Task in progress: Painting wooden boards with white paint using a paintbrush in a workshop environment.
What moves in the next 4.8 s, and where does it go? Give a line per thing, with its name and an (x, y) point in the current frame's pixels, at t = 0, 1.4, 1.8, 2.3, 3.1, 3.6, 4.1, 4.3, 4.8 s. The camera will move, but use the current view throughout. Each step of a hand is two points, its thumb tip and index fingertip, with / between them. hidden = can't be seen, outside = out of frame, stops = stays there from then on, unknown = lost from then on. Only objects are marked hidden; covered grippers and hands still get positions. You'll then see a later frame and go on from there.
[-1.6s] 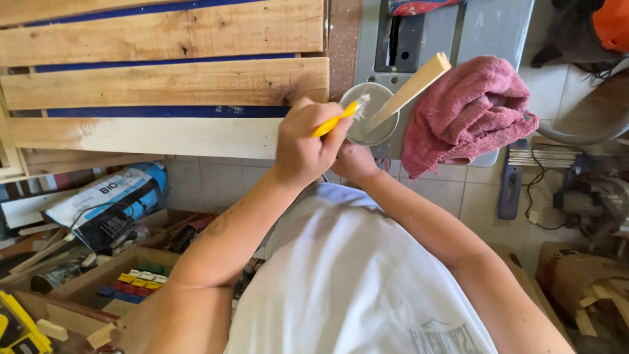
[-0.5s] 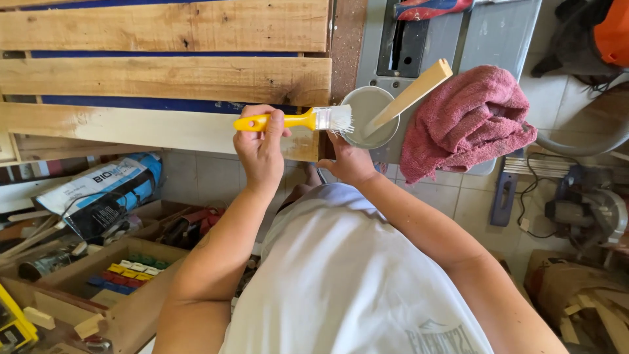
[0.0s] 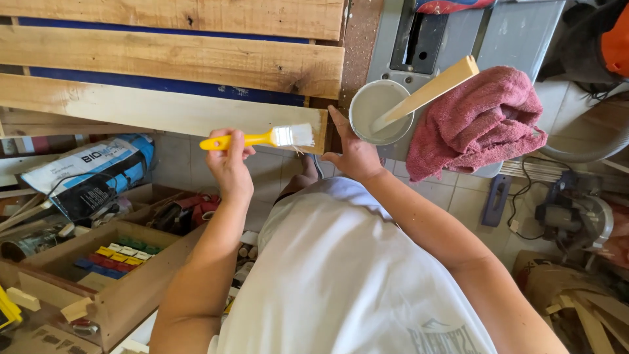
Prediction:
yellow-handled paintbrush: (258, 140) (302, 155) (306, 156) (290, 172) (281, 148) (268, 117) (232, 135) (253, 149) (275, 167)
left hand: (237, 132)/(239, 135) (308, 170)/(307, 163) (313, 175)/(312, 168) (292, 181)/(289, 176) (274, 143)/(272, 144) (260, 111)/(258, 112) (224, 130)/(224, 134) (248, 147)/(244, 146) (279, 169)/(273, 170)

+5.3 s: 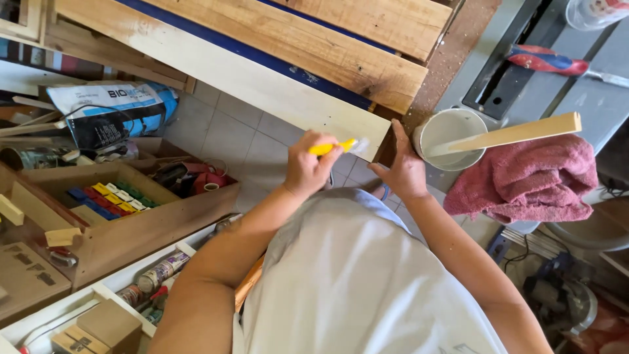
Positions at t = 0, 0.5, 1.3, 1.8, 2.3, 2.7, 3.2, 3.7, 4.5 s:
yellow-handled paintbrush: (339, 148) (340, 129) (123, 32) (131, 35) (102, 20) (68, 23) (144, 45) (368, 82) (437, 103)
left hand: (342, 145)/(337, 147) (348, 132)/(344, 132) (110, 25)/(108, 24) (132, 32)/(142, 35) (107, 20)/(106, 15) (59, 18)/(59, 19) (138, 47)/(135, 47) (366, 83)/(368, 77) (441, 88)/(438, 92)
right hand: (369, 168)/(397, 119) (371, 171)/(396, 122) (369, 165)/(401, 121) (357, 160)/(395, 124) (356, 161)/(394, 124) (365, 165)/(402, 126) (368, 165)/(399, 126) (363, 161)/(393, 123) (366, 158)/(393, 117)

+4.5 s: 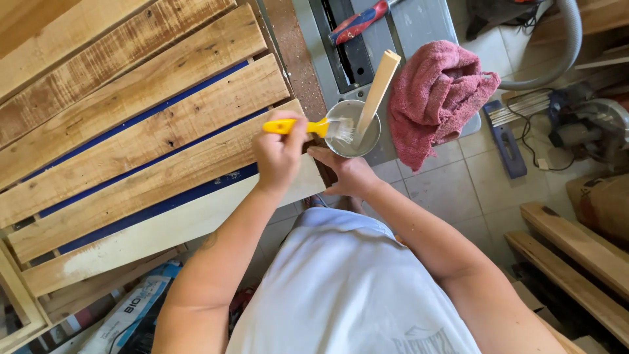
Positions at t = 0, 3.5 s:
yellow-handled paintbrush: (311, 128) (73, 269)
left hand: (302, 118)/(304, 121) (67, 269)/(74, 265)
right hand: (323, 193)/(310, 151) (346, 154)/(351, 150)

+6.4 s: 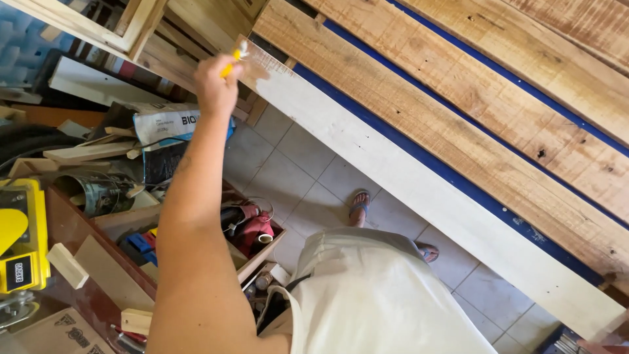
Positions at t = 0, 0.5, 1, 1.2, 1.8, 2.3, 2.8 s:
yellow-handled paintbrush: (233, 61) (243, 93) (330, 170) (343, 161) outside outside outside
left hand: (244, 67)/(239, 67) (241, 91)/(240, 91) (327, 171)/(325, 168) (335, 159)/(333, 157) outside outside outside

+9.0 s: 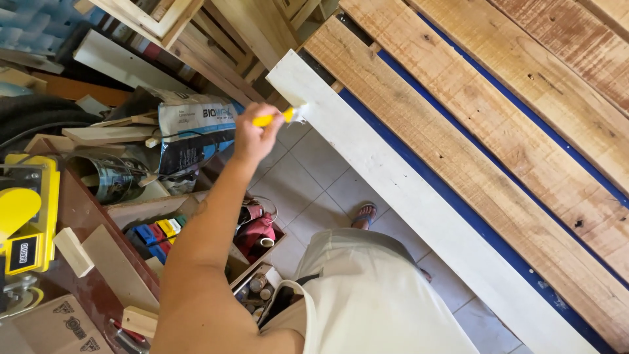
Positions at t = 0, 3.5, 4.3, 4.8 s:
yellow-handled paintbrush: (281, 117) (337, 59) outside outside
left hand: (281, 112)/(276, 111) (351, 50)/(336, 61) outside outside

